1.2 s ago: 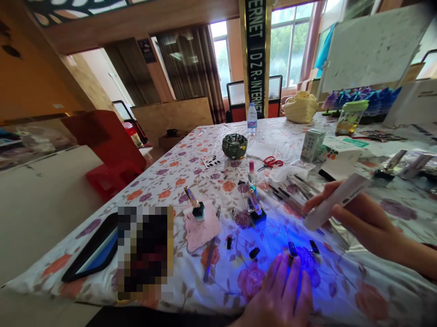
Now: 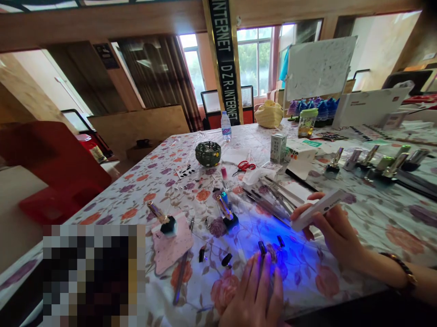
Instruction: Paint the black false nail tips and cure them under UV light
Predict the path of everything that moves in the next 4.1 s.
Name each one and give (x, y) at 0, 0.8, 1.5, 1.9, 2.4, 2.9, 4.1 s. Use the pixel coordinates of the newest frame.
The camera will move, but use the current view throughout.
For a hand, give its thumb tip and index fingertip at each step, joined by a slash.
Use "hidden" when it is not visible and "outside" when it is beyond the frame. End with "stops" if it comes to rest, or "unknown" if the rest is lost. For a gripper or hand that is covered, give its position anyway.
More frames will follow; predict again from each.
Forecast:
white handheld UV nail lamp: (318, 210) (307, 213) (309, 214) (313, 214) (320, 220) stops
right hand: (314, 213)/(311, 203) (300, 228)/(297, 205) (300, 227)/(297, 202) (304, 228)/(301, 204) (307, 236)/(304, 211) stops

